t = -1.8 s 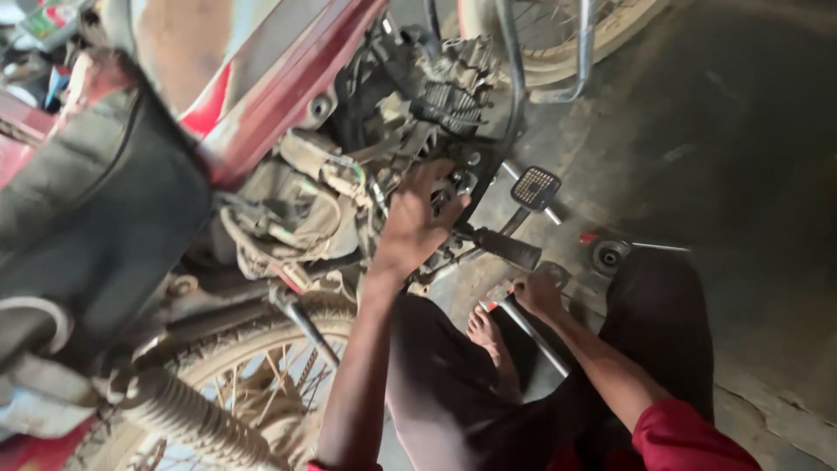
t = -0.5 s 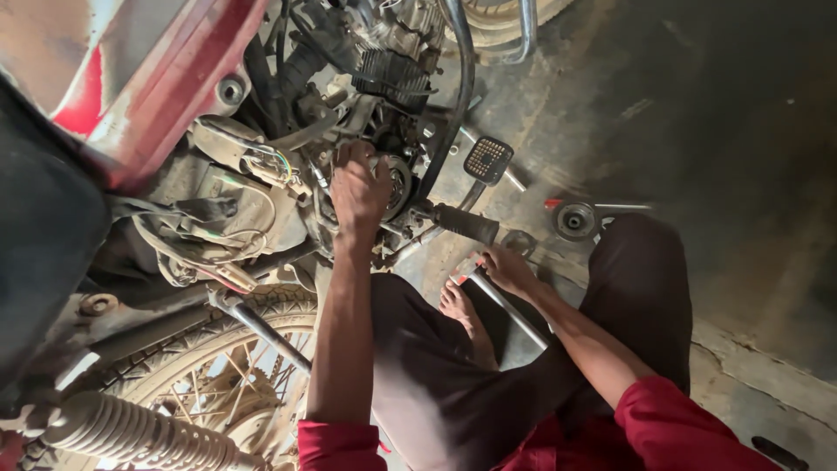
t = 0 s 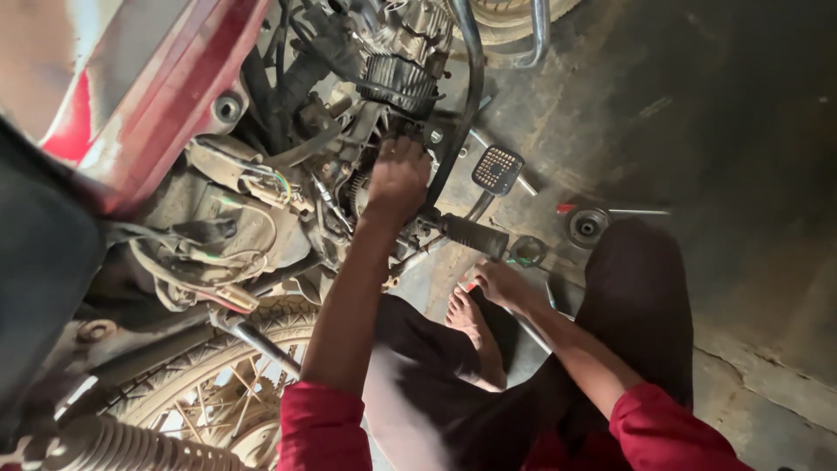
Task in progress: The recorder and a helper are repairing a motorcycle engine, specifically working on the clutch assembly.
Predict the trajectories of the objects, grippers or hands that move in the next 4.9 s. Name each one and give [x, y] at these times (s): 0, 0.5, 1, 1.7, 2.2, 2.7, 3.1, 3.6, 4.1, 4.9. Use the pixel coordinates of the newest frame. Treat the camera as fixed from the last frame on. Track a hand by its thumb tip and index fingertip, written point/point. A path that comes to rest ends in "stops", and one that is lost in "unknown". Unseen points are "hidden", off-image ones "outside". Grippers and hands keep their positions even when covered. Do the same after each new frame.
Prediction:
steel T-handle socket wrench: hidden hidden [516, 302] [488, 306] stops
left hand: [417, 172]/[422, 165] [444, 188]/[441, 179] [431, 217]/[441, 191] [416, 228]/[396, 223] [412, 247]/[400, 231] [416, 247]/[395, 247] [413, 243]/[392, 236] [406, 234]/[385, 230] stops
right hand: [478, 278]/[472, 275] [480, 275]/[474, 274] [471, 276]/[472, 274] [495, 175]/[492, 177] [423, 161]/[423, 167] [422, 169]/[423, 182] [421, 163]/[424, 181] [421, 180]/[421, 185] [418, 181]/[418, 184] [425, 171]/[422, 170]

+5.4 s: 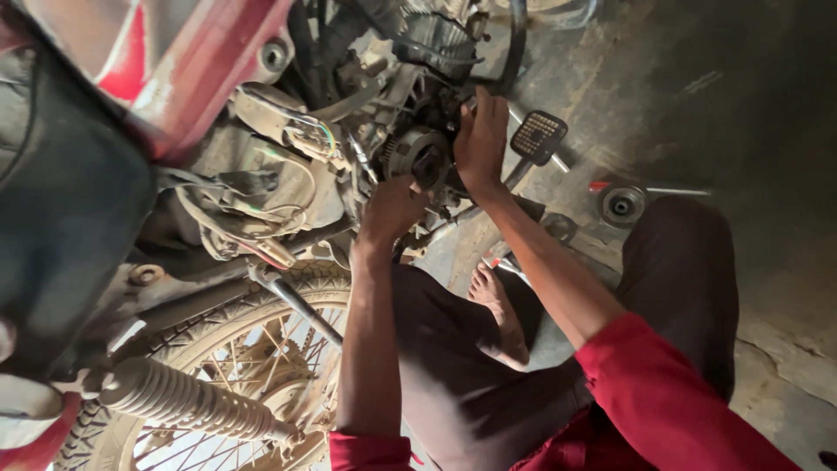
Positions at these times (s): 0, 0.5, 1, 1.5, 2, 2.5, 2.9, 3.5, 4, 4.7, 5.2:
steel T-handle socket wrench: [560, 275] [560, 275] [560, 275] [560, 275] [560, 275] [560, 275] [560, 275] [560, 275] [560, 275] [560, 275] [580, 290]
dark curved metal guard plate: [460, 107] [601, 129] [572, 194] [563, 198] [560, 195] hidden hidden hidden [572, 197] stops
left hand: [431, 194]/[418, 196] [449, 197]/[429, 193] [447, 193]/[425, 195] [450, 189]/[430, 191] [448, 188]/[429, 191] [450, 189]/[430, 196] [446, 183]/[431, 187] [450, 186]/[435, 189] [456, 189]/[440, 190] [450, 184]/[438, 195] [448, 183]/[435, 188]
right hand: [469, 107]/[478, 91] [634, 105]/[631, 99] [589, 203]/[596, 202] [586, 206]/[597, 205] [578, 176]/[582, 174] [513, 168]/[508, 151] [478, 178]/[460, 170] [475, 170]/[468, 171] [583, 130]/[582, 133] [557, 241]/[562, 242] [566, 275]/[566, 278]

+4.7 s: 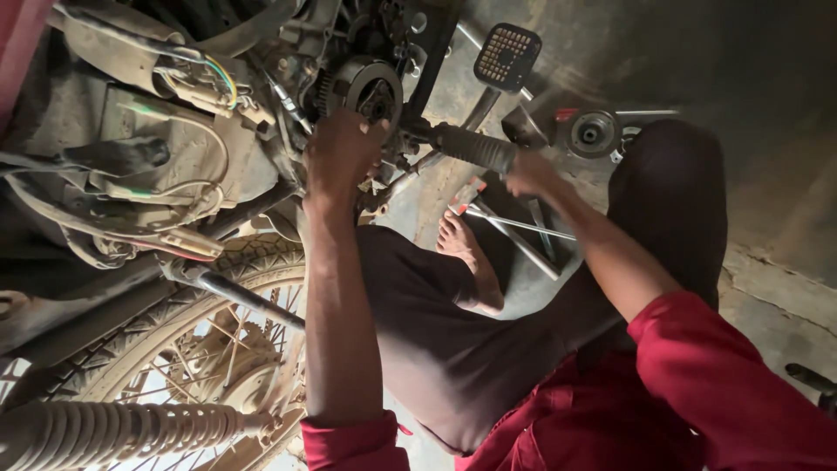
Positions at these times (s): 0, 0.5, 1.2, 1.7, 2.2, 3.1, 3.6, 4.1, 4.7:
steel T-handle socket wrench: [522, 225] [537, 228] [489, 435] [375, 394] [376, 304] [382, 263] [398, 244] [414, 238] [360, 449]
left hand: [386, 122]/[373, 138] [384, 123]/[369, 131] [536, 107]/[525, 92] [434, 106]/[430, 101] [458, 99]/[452, 103] [680, 201]/[646, 132] [685, 169]/[670, 186] [674, 182]/[646, 183] [551, 234]/[581, 232]
right hand: [506, 176]/[511, 177] [517, 211]/[517, 214] [548, 136]/[535, 151] [677, 196]/[599, 213] [630, 170]/[579, 184] [567, 239]/[573, 222] [576, 221]/[571, 200] [596, 207]/[593, 183] [558, 223]/[551, 189]

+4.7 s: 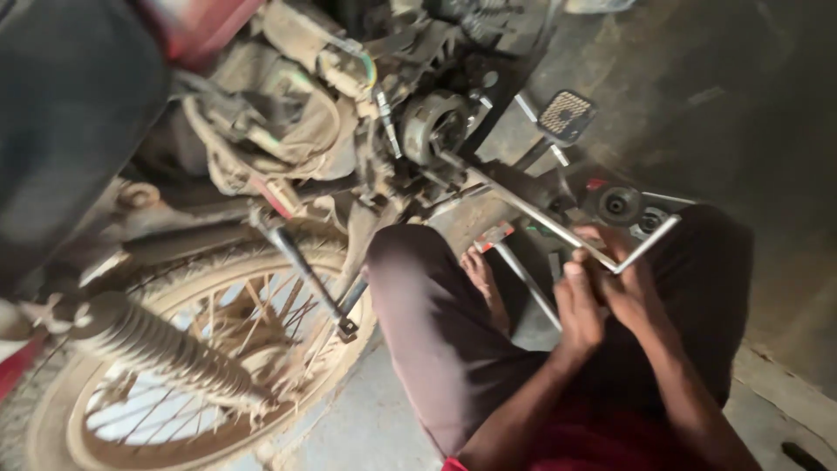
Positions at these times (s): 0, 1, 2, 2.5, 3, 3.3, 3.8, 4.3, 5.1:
steel T-handle socket wrench: [536, 216] [548, 209] [569, 203] [585, 196] [580, 186] [578, 182] [583, 182] [590, 185] [576, 190]
left hand: [576, 265]/[600, 272] [585, 186]/[608, 208] [554, 174]/[565, 180] [563, 170]/[579, 169] [558, 162]/[575, 160] [555, 160]/[574, 160] [559, 163]/[580, 163] [665, 203]/[690, 232] [642, 175]/[656, 191]
right hand: [582, 260]/[581, 231] [632, 287]/[604, 287] [673, 255]/[650, 228] [651, 254]/[643, 225] [649, 243]/[638, 217] [655, 239]/[634, 209] [650, 251]/[636, 216] [670, 238]/[677, 195] [559, 369]/[511, 314]

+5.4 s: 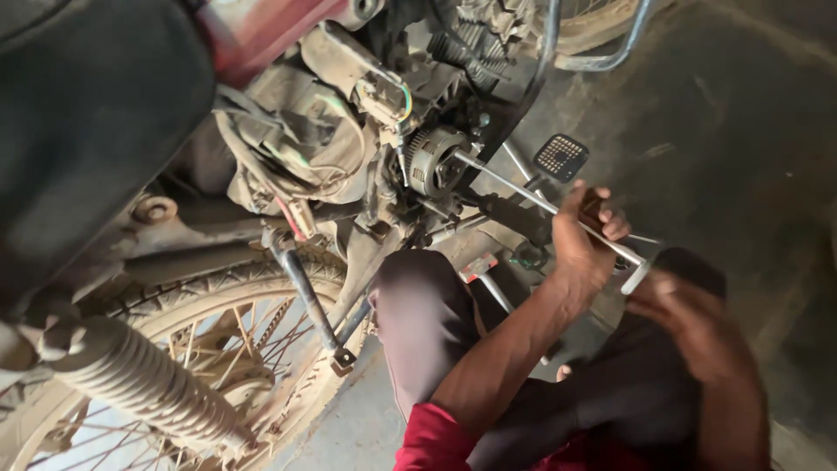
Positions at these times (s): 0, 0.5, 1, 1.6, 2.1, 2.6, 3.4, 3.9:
steel T-handle socket wrench: [555, 211] [556, 220] [550, 226] [556, 231] [556, 227] [558, 229] [559, 226] [565, 227]
left hand: [586, 183]/[604, 196] [562, 191]/[581, 203] [550, 206]/[583, 222] [546, 214]/[583, 223] [546, 209]/[583, 218] [545, 208]/[584, 217] [550, 202]/[592, 210] [555, 199]/[595, 206]
right hand: [658, 290]/[622, 283] [669, 293]/[662, 283] [639, 302]/[641, 268] [624, 293]/[617, 275] [627, 286]/[598, 283] [686, 265]/[672, 253] [584, 344]/[548, 349] [613, 295]/[590, 285]

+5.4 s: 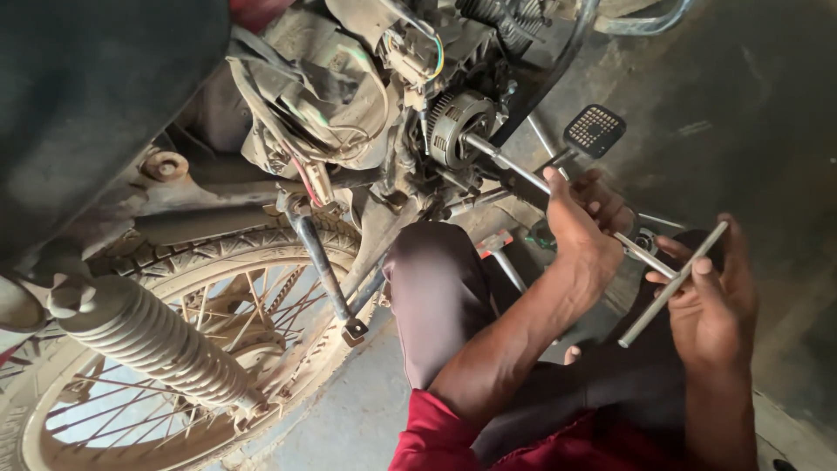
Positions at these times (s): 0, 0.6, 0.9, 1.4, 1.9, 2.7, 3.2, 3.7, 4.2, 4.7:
steel T-handle socket wrench: [573, 207] [566, 208] [560, 208] [565, 204] [552, 223] [573, 205] [574, 198] [573, 204] stops
left hand: [547, 172]/[595, 182] [543, 168]/[589, 178] [549, 179]/[585, 189] [646, 233]/[638, 230] [606, 243]/[618, 234] [593, 180]/[623, 192] [577, 171]/[608, 180] [570, 177]/[605, 181] [561, 171]/[598, 180] [576, 168]/[601, 183]
right hand: [700, 258]/[714, 224] [693, 256]/[736, 205] [675, 256]/[725, 207] [716, 241]/[744, 196] [550, 398]/[504, 364] [673, 256]/[665, 218] [675, 278]/[695, 261] [669, 268]/[685, 232] [684, 278]/[660, 279] [658, 331]/[644, 308]

